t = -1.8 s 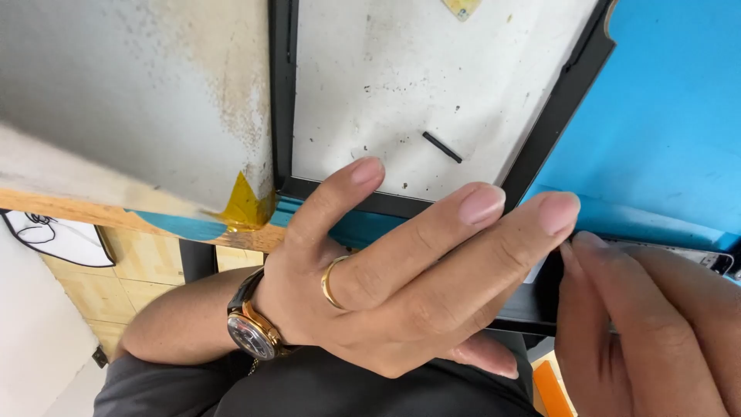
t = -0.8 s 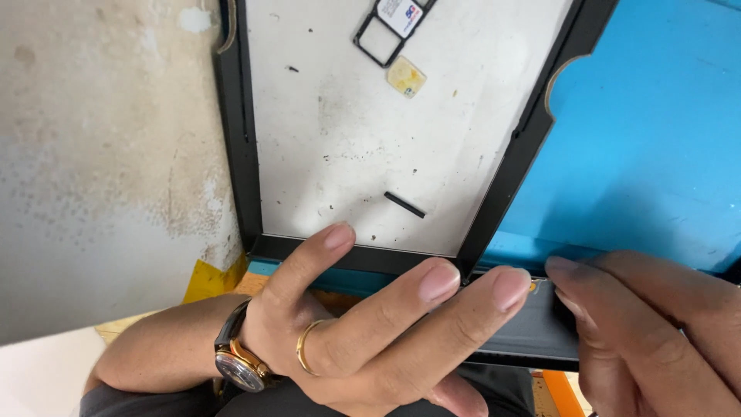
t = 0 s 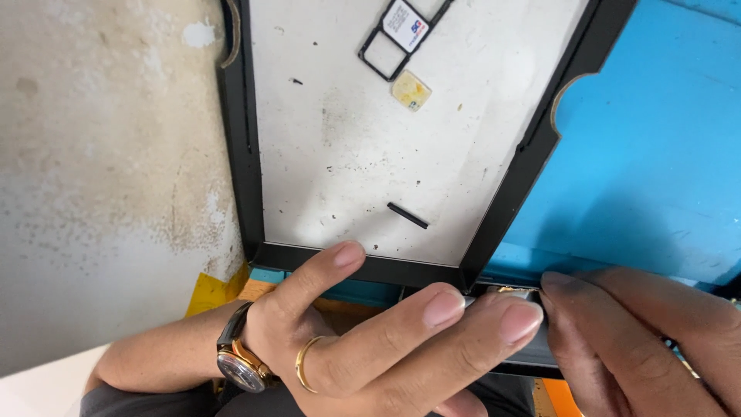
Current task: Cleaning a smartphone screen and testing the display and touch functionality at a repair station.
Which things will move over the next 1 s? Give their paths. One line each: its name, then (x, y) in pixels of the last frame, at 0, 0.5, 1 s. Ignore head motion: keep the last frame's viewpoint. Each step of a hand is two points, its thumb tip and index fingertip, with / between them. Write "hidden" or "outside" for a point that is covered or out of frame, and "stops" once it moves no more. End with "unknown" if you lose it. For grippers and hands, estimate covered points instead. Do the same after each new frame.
black phone back cover: (533, 345) (527, 349) (510, 352)
left hand: outside/(532, 314) outside/(536, 291) outside/(523, 288)
right hand: (565, 296)/(564, 279) (491, 351)/(537, 294) (448, 392)/(544, 292)

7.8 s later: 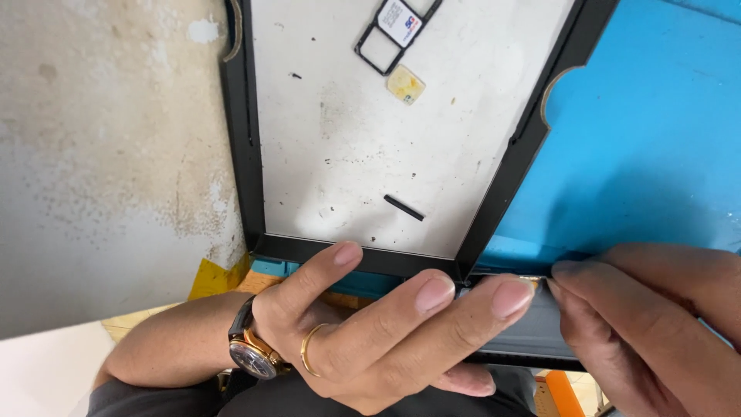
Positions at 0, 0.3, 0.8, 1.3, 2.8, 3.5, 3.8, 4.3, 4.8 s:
black phone back cover: (533, 327) (537, 345) outside outside outside outside outside outside outside
small black button strip: (404, 207) (404, 207) (404, 207) (404, 207) outside hidden hidden hidden hidden
left hand: (505, 411)/(517, 286) outside/(516, 282) outside/(519, 387) unknown
right hand: (569, 286)/(570, 272) (585, 325)/(590, 289) outside unknown

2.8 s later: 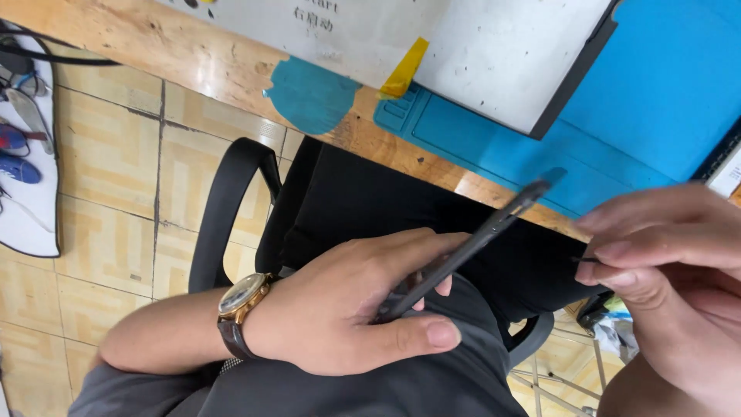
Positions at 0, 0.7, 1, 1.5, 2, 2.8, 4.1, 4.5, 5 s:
black phone back cover: (469, 249) (482, 300) (471, 296) (500, 307) (493, 309) (470, 288) (628, 262) (725, 187) (712, 120)
smartphone body with battery and orange flex cable: (727, 164) (727, 164) (727, 164) (727, 164) (727, 164) (727, 164) (727, 164) outside (646, 181)
left hand: (450, 327)/(480, 265) (438, 373)/(431, 352) (422, 363)/(419, 354) (403, 362)/(373, 365) (409, 362)/(405, 351) (414, 337)/(437, 321) (578, 332)/(551, 315) (626, 268)/(629, 281) (639, 139)/(659, 105)
right hand: (609, 261)/(604, 254) (555, 280)/(562, 269) (555, 293)/(548, 285) (556, 324)/(566, 311) (578, 329)/(550, 321) (654, 294)/(657, 291) outside outside (709, 238)/(719, 231)

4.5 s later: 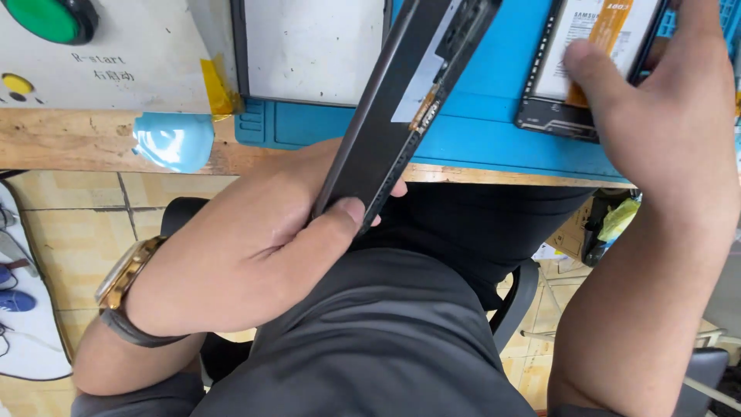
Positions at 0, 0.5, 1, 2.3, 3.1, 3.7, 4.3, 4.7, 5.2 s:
black phone back cover: (399, 104) (404, 53) (483, 28) outside (437, 12) (451, 21) (451, 44) (450, 46) (454, 31)
smartphone body with battery and orange flex cable: (596, 41) (512, 108) (484, 89) (438, 42) (441, 38) (473, 66) (457, 63) stops
left hand: (349, 196)/(389, 207) (361, 88)/(354, 57) (415, 64)/(416, 41) (427, 44)/(433, 10) (445, 57)/(448, 9) (422, 59)/(465, 14) (468, 83)/(466, 22) (479, 90)/(464, 21) (471, 82)/(467, 21)
right hand: (582, 45)/outside (510, 146)/(527, 136) (563, 150)/(531, 141) (468, 54)/(448, 33) (474, 110)/(477, 69) (504, 106)/(504, 94) (484, 84)/(480, 83) (488, 90)/(487, 86) (491, 82)/(491, 80)

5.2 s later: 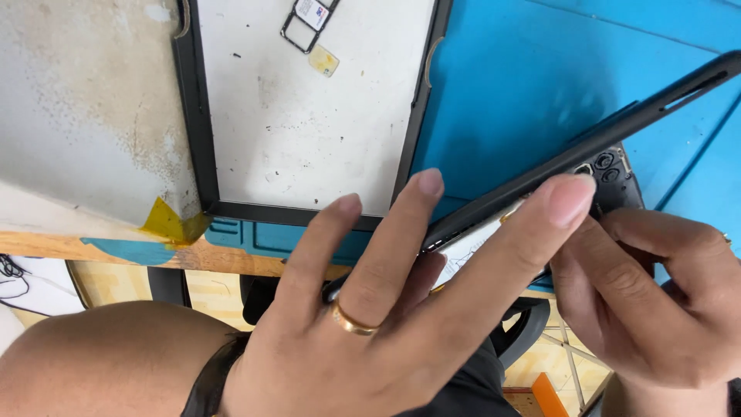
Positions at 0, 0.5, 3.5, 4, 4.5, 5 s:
black phone back cover: (535, 176) (637, 194) (612, 401) hidden (652, 404) (594, 397)
smartphone body with battery and orange flex cable: (527, 226) (554, 263) outside outside outside outside
left hand: (545, 256)/(565, 183) (449, 302)/(489, 258) unknown
right hand: (568, 205)/(569, 207) (585, 219)/(576, 203) outside/(681, 350) unknown

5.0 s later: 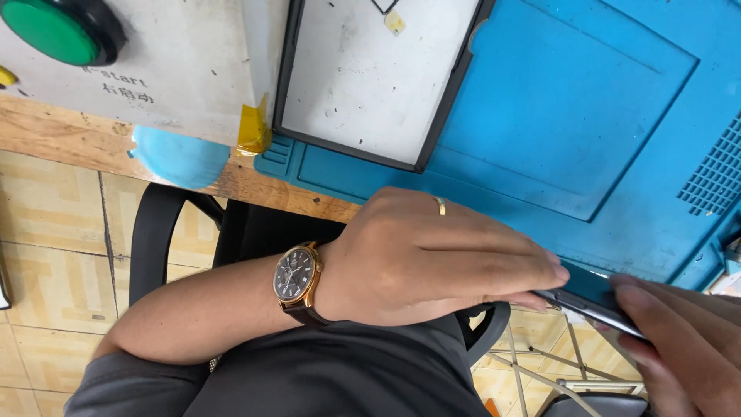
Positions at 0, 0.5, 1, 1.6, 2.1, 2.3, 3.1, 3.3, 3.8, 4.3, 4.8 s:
black phone back cover: (588, 295) (589, 261) (580, 253) (579, 258) (576, 303) (689, 353) outside outside outside (694, 328) (685, 332)
smartphone body with battery and orange flex cable: (588, 315) (587, 283) (579, 279) (581, 279) (575, 322) (688, 372) outside outside outside (692, 356) (683, 360)
left hand: (542, 309)/(553, 276) (590, 277)/(593, 265) (564, 278)/(584, 247) (561, 277)/(595, 273) (531, 334)/(568, 299) (595, 405)/outside (681, 411)/outside (659, 384)/(739, 297) (574, 341)/(693, 310) (573, 355)/(671, 327) (568, 350)/(668, 330)
right hand: (626, 345)/(627, 284) (579, 312)/(592, 266) (580, 318)/(589, 255) (617, 311)/(617, 258) (614, 338)/(652, 322) outside unknown

